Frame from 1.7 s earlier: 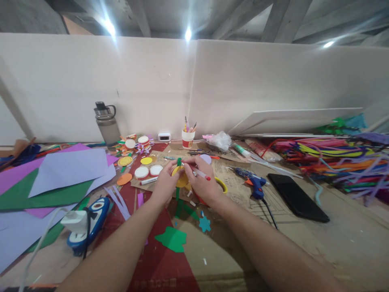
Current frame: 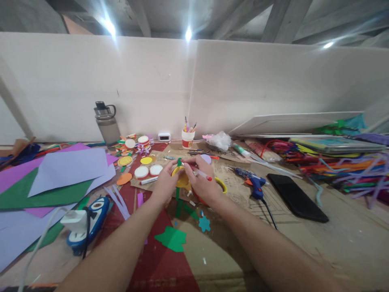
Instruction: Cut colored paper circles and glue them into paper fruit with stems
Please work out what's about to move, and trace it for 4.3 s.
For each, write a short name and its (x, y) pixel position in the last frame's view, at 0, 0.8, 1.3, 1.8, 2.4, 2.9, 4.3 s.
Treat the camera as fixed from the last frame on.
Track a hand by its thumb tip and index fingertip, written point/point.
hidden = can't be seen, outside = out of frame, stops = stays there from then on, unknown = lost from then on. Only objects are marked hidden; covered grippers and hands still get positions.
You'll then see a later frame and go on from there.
yellow paper fruit with green stem: (181, 176) (181, 176) (181, 176) (180, 177) (181, 176) (181, 176) (164, 165)
white pen with red cap: (202, 174) (202, 175) (203, 174) (203, 173) (203, 173) (203, 173) (183, 170)
left hand: (187, 169)/(184, 157) (188, 169)/(185, 158) (187, 170)/(185, 158) (186, 170)/(183, 157) (186, 169)/(184, 157) (186, 169)/(183, 158) (166, 159)/(162, 157)
right hand: (185, 163)/(184, 164) (185, 164)/(184, 165) (186, 163)/(185, 164) (187, 162)/(185, 164) (187, 162)/(186, 164) (187, 163)/(186, 165) (180, 189)/(176, 186)

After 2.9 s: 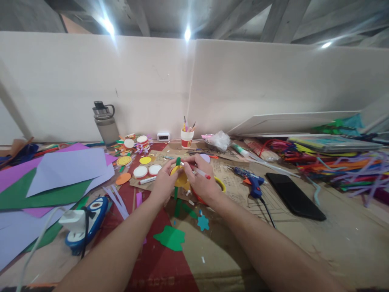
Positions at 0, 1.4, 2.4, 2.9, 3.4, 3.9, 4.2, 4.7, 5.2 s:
yellow paper fruit with green stem: (179, 176) (163, 165) (168, 166) (158, 162) (171, 188) (170, 192) stops
white pen with red cap: (201, 173) (182, 170) (184, 183) (186, 193) (185, 190) (185, 193) (185, 195) (185, 198) (185, 198)
thin purple paper strip: hidden (139, 242) (139, 242) (139, 242) (139, 242) (139, 242) (139, 242) (133, 236) (136, 205)
left hand: (185, 168)/(182, 158) (164, 159)/(161, 157) (168, 160)/(165, 156) (160, 157)/(156, 154) (173, 187)/(168, 180) (139, 143)/(138, 150) (103, 135)/(114, 151) (94, 137)/(106, 153) (102, 137)/(114, 152)
right hand: (185, 162)/(185, 164) (179, 188)/(175, 185) (176, 168)/(176, 171) (179, 172)/(175, 173) (180, 171)/(178, 174) (177, 176)/(173, 177) (164, 193)/(161, 196) (131, 220)/(137, 217) (144, 190)/(146, 193)

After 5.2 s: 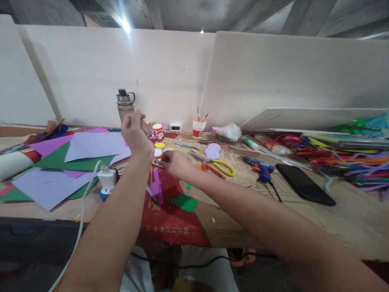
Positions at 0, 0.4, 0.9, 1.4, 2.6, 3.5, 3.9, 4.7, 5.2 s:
thin purple paper strip: (158, 165) (190, 140) (188, 142) (173, 134) (193, 138) (201, 149) (205, 140) (207, 141) (208, 142)
left hand: (136, 104)/(142, 120) (183, 127)/(187, 142) (189, 136)/(187, 141) (175, 133)/(177, 135) (196, 144)/(193, 150) (200, 147)/(200, 154) (203, 149)/(202, 155) (202, 149)/(200, 159) (205, 153)/(201, 160)
right hand: (161, 162)/(163, 165) (195, 142)/(197, 136) (189, 151)/(189, 144) (190, 156)/(180, 147) (193, 146)/(192, 148) (199, 142)/(203, 142) (200, 140)/(203, 141) (203, 137)/(203, 137) (207, 135)/(206, 138)

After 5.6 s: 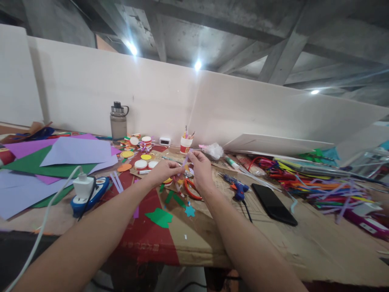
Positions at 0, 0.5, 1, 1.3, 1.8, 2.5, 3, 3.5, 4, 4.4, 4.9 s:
thin purple paper strip: (186, 160) (187, 160) (187, 161) (187, 161) (187, 162) (184, 156) (172, 151) (166, 154) (166, 154) (170, 153) (170, 153)
left hand: (186, 169)/(182, 176) (187, 171)/(184, 177) (188, 172)/(184, 179) (187, 172)/(184, 179) (186, 171)/(184, 177) (177, 158)/(176, 162) (162, 144)/(161, 145) (158, 144)/(158, 146) (157, 143)/(157, 146) (164, 143)/(168, 147) (164, 144)/(165, 146)
right hand: (189, 153)/(188, 155) (190, 152)/(189, 155) (191, 151)/(190, 155) (192, 151)/(191, 156) (193, 151)/(192, 154) (196, 149)/(196, 153) (183, 156)/(183, 160) (176, 162)/(177, 165) (175, 163)/(177, 166) (178, 160)/(178, 163) (177, 160)/(178, 164)

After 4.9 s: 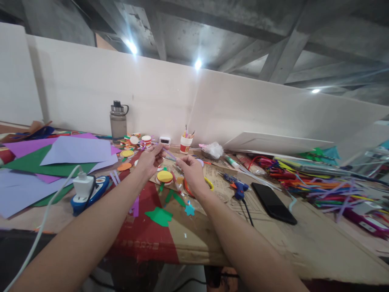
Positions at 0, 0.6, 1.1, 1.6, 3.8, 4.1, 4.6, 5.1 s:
thin purple paper strip: (170, 152) (169, 149) (169, 156) (169, 157) (175, 170) (177, 172) (180, 174) (172, 171)
left hand: (163, 143)/(164, 146) (156, 138)/(165, 145) (164, 144)/(166, 146) (161, 145)/(163, 146) (174, 153)/(174, 157) (181, 158)/(181, 164) (185, 166)/(184, 171) (177, 158)/(177, 163)
right hand: (177, 160)/(178, 163) (180, 158)/(180, 162) (176, 161)/(177, 166) (176, 161)/(177, 162) (185, 145)/(182, 155) (188, 151)/(194, 159) (182, 159)/(184, 154) (187, 160)/(187, 162)

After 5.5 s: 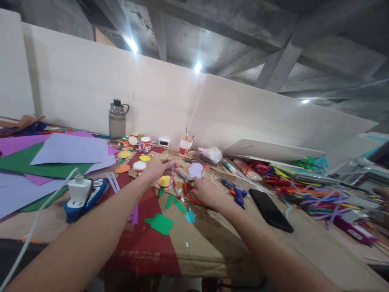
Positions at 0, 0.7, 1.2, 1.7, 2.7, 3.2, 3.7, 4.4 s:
thin purple paper strip: (172, 174) (167, 155) (165, 153) (167, 154) stops
scissors with red and yellow handles: (188, 181) (190, 171) (196, 179) stops
left hand: (178, 161)/(176, 163) (167, 153)/(167, 156) (165, 153)/(167, 156) (167, 153)/(168, 156) stops
right hand: (193, 191)/(195, 184) (184, 183)/(184, 185) (189, 178)/(189, 185) (191, 178)/(186, 186) stops

